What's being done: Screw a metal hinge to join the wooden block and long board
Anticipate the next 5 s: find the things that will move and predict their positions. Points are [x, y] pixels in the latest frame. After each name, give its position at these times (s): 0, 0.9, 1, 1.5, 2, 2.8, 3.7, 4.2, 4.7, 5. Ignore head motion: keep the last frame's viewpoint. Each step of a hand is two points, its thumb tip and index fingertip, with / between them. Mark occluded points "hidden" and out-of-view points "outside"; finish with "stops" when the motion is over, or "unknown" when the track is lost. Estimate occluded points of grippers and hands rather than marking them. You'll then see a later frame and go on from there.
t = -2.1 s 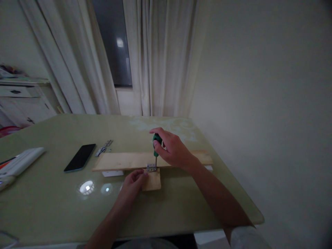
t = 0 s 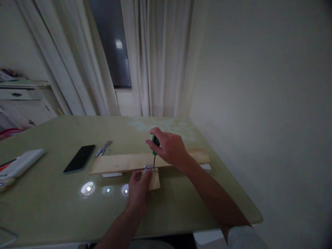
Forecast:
green-handled screwdriver: [155, 149] [155, 148] [159, 146] [150, 150] [146, 153] [149, 152] [153, 151] [151, 149] [150, 150] [152, 149]
right hand: [148, 143]/[148, 136] [154, 141]/[152, 137] [156, 139]/[155, 136] [149, 147]/[147, 145] [143, 153]/[142, 149] [146, 149]/[146, 144] [148, 143]/[153, 141] [147, 144]/[149, 138] [144, 146]/[145, 142] [148, 142]/[152, 137]

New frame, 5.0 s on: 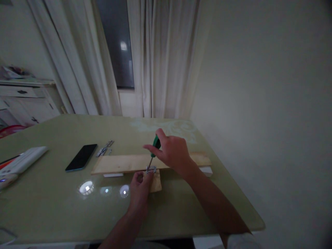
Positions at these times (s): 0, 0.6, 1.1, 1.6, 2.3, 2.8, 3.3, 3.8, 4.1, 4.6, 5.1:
green-handled screwdriver: [154, 150] [148, 152] [148, 154] [153, 151] [147, 154] [147, 156] [152, 152] [150, 156] [147, 161] [149, 158] [152, 155]
left hand: [153, 169]/[147, 173] [153, 170]/[147, 172] [153, 170]/[147, 172] [152, 170]/[146, 172] [152, 170]/[147, 171] [153, 170]/[147, 172] [149, 177]/[142, 174] [145, 172]/[148, 172] [146, 172]/[150, 170] [149, 171]/[151, 172] [150, 171]/[151, 171]
right hand: [150, 143]/[154, 138] [146, 152]/[142, 146] [145, 152]/[144, 144] [149, 149]/[151, 141] [146, 154]/[142, 145] [144, 156]/[146, 151] [149, 152]/[146, 146] [144, 160]/[144, 154] [140, 167]/[143, 159] [144, 161]/[144, 154] [146, 156]/[147, 151]

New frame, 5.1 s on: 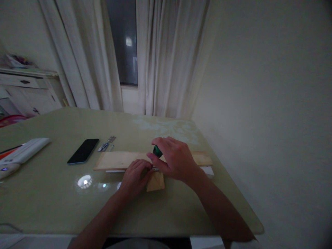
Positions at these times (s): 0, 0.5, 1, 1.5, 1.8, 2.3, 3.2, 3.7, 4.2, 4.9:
green-handled screwdriver: [157, 154] [159, 163] [157, 155] [157, 155] [158, 154] [160, 154] [155, 162] [151, 170] [157, 155] [159, 154]
small wooden block: [156, 181] [156, 181] [156, 180] [156, 181] [156, 181] [156, 180] [155, 182] [152, 188] [154, 181] [155, 181]
right hand: [151, 154]/[152, 149] [157, 148]/[156, 151] [157, 144]/[156, 147] [157, 144]/[156, 147] [159, 144]/[158, 148] [160, 144]/[159, 148] [147, 164]/[152, 161] [148, 171]/[148, 166] [154, 155]/[153, 152] [159, 152]/[156, 150]

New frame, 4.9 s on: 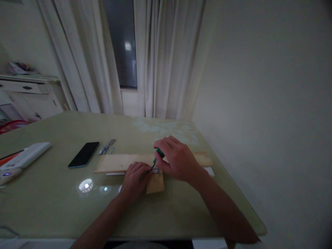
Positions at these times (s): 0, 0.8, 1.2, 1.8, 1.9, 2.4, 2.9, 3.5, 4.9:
green-handled screwdriver: [158, 156] [159, 155] [157, 156] [158, 158] [157, 157] [158, 156] [159, 157] [159, 158] [153, 166]
right hand: [158, 153]/[155, 151] [160, 152]/[157, 151] [159, 153]/[156, 151] [158, 156]/[154, 155] [157, 156]/[154, 155] [160, 154]/[156, 153] [161, 154]/[158, 154] [159, 156]/[156, 155] [158, 167]/[153, 166]

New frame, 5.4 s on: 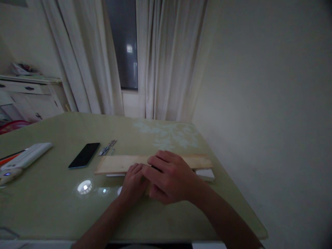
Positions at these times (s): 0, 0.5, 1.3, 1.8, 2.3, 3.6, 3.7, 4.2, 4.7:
green-handled screwdriver: [154, 168] [154, 167] [155, 166] [159, 164] [162, 160] [153, 173] [154, 169] [157, 167] [156, 171]
small wooden block: [148, 190] [153, 189] [154, 188] [155, 187] [155, 184] [152, 191] [154, 190] stops
right hand: [146, 182]/[146, 175] [147, 172]/[145, 168] [153, 165]/[153, 162] [154, 162]/[158, 159] [153, 158]/[160, 157] [147, 171]/[152, 168] [150, 168]/[152, 164] [149, 168]/[157, 165] [145, 172]/[155, 168]

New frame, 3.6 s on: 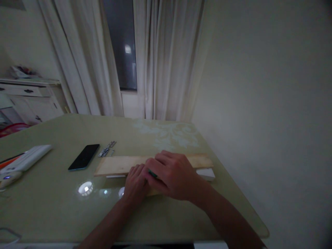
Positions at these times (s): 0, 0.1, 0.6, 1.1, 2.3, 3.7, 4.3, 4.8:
green-handled screwdriver: [153, 174] [154, 169] [156, 168] [155, 172] [156, 157] [166, 148] [154, 169] [153, 170]
small wooden block: [153, 192] [154, 191] [155, 190] [155, 190] [155, 185] [157, 184] [156, 186] [155, 187]
left hand: [151, 173]/[151, 175] [151, 173]/[151, 175] [150, 173]/[150, 176] [150, 173]/[150, 176] [148, 178]/[143, 182] [151, 179]/[147, 177] [151, 180]/[147, 177] [152, 179]/[150, 174]
right hand: [147, 172]/[151, 169] [149, 169]/[152, 165] [148, 169]/[156, 165] [144, 173]/[154, 169] [152, 156]/[153, 154] [171, 137]/[167, 129] [151, 173]/[152, 170] [152, 176]/[153, 173]

